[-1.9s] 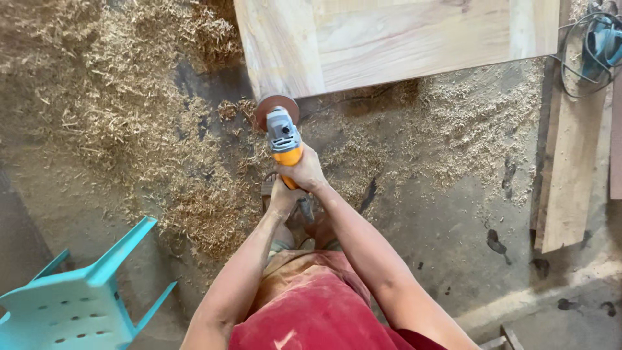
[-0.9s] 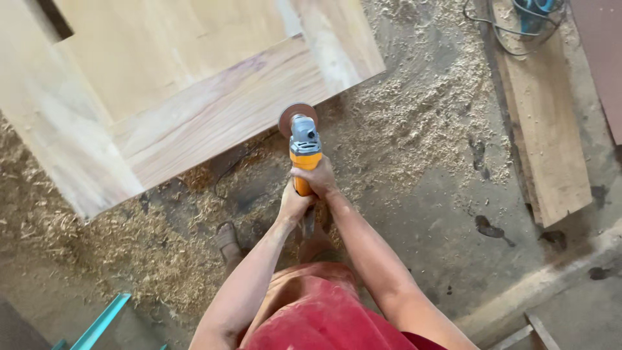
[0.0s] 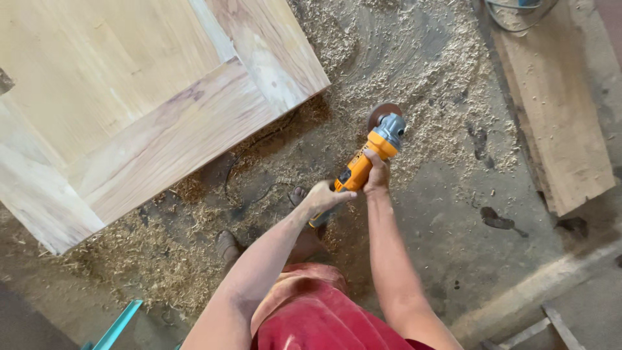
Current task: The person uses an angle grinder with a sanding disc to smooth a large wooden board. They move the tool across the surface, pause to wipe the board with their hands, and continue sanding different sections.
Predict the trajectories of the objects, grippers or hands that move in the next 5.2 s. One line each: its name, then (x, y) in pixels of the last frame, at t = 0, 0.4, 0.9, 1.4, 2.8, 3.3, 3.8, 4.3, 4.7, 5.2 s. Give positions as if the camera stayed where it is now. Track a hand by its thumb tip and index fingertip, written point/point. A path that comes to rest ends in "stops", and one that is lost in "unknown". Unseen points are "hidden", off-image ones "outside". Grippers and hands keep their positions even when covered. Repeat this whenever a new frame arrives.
orange angle grinder with sanding disc: (371, 156) (352, 177) (306, 192) (217, 242) (194, 274) (182, 280) stops
left hand: (354, 196)/(341, 191) (338, 214)/(324, 214) (299, 252)/(304, 254) (254, 271)/(253, 275) (197, 261)/(204, 268) (194, 264)/(202, 268) (188, 256)/(185, 262) (163, 234)/(172, 219) (119, 200)/(128, 192) outside
right hand: (366, 152)/(369, 143) (352, 167)/(351, 161) (307, 181)/(295, 176) (200, 237)/(206, 244) (239, 247)/(234, 243) (228, 248)/(232, 241) (201, 243)/(208, 235) (205, 198)/(207, 196) (210, 155)/(209, 157) (210, 85)/(216, 71)

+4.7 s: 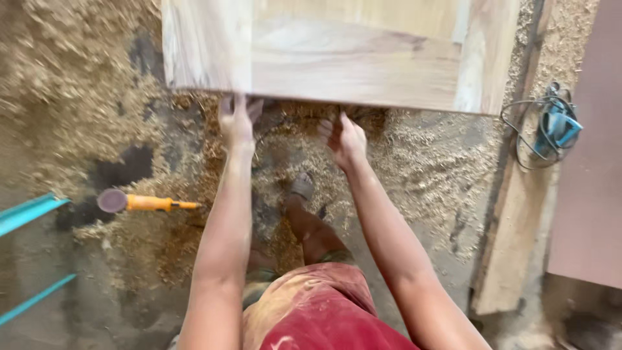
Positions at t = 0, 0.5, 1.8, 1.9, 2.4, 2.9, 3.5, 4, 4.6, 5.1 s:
left hand: (238, 92)/(239, 90) (445, 320)/(446, 327) (288, 49)/(247, 16) (287, 51)/(247, 19) (289, 49)/(244, 22) (288, 52)/(246, 20) (287, 44)/(247, 16) (287, 45)/(248, 17) (290, 40)/(248, 8) (287, 44)/(249, 14)
right hand: (347, 113)/(335, 114) (392, 62)/(401, 56) (369, 64)/(396, 46) (370, 66)/(397, 47) (370, 67)/(395, 50) (369, 70)/(398, 49) (372, 59)/(399, 39) (371, 57)/(399, 38) (374, 55)/(404, 31) (363, 41)/(396, 10)

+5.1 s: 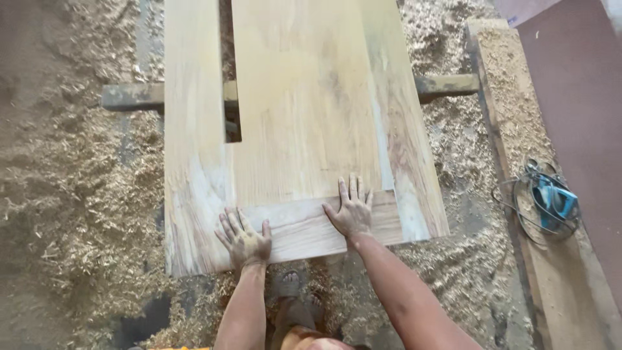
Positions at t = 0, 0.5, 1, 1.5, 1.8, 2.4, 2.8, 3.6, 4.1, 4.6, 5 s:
left hand: (265, 220)/(234, 207) (283, 215)/(258, 200) (244, 194)/(221, 175) (278, 198)/(269, 185) (294, 209)/(275, 188) (220, 231)/(184, 226) (292, 179)/(263, 157) unknown
right hand: (323, 204)/(342, 178) (325, 206)/(343, 183) (342, 208)/(350, 186) (344, 206)/(354, 183) stops

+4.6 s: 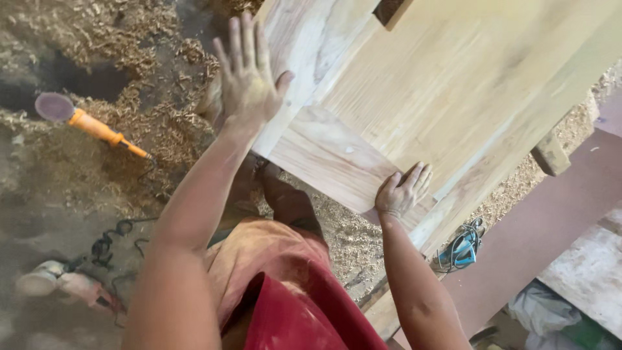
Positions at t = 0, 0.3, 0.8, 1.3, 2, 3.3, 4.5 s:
left hand: (293, 66)/(255, 20) (411, 29)/outside (359, 30)/outside (317, 127)/(291, 83) (251, 104)/(221, 69) (392, 141)/(399, 98) (385, 151)/(389, 120)
right hand: (397, 173)/(424, 162) (396, 175)/(423, 164) (394, 176)/(421, 165) (394, 173)/(420, 163) (396, 170)/(422, 160) (380, 164)/(403, 155) (406, 195)/(431, 190)

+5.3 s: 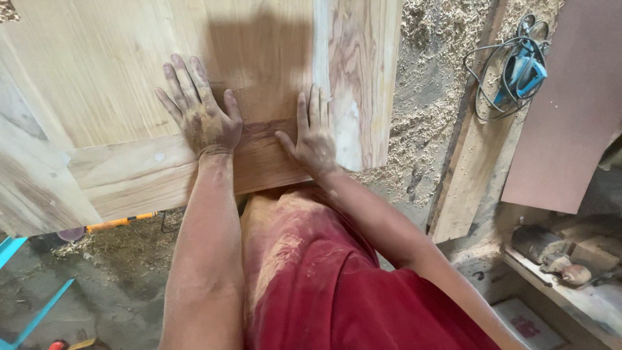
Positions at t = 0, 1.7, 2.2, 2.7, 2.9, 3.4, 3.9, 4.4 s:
orange angle grinder with sanding disc: (103, 225) (103, 225) (129, 211) (90, 229) (137, 235) (235, 216) (265, 242) (362, 187)
left hand: (227, 93)/(189, 59) (122, 243)/(118, 252) (129, 212)/(133, 216) (110, 221)/(113, 221) (155, 238)/(159, 238) (278, 254)/(277, 254) (337, 270)/(333, 258) (421, 214)/(388, 210)
right hand: (277, 133)/(305, 93) (138, 133)/(101, 102) unknown

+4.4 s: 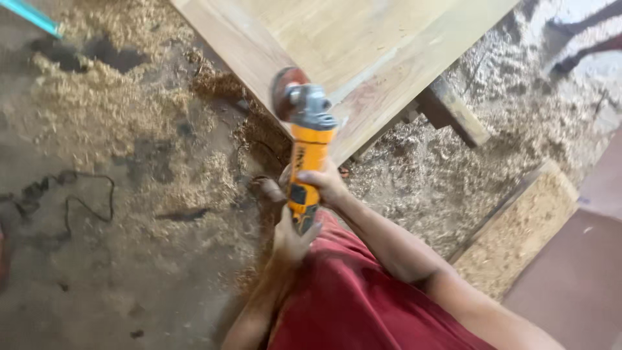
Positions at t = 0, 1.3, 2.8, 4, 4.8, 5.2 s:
orange angle grinder with sanding disc: (308, 154) (356, 130) (360, 106) (388, 90) (347, 114) (348, 122)
left hand: (320, 219)/(302, 198) (364, 154)/(381, 149) (360, 135)/(373, 135) (389, 111)/(403, 111) (349, 144)/(362, 142) (359, 149)/(372, 143)
right hand: (300, 175)/(292, 153) (366, 151)/(359, 138) (362, 128)/(361, 125) (392, 112)/(389, 110) (351, 136)/(351, 130) (359, 141)/(353, 131)

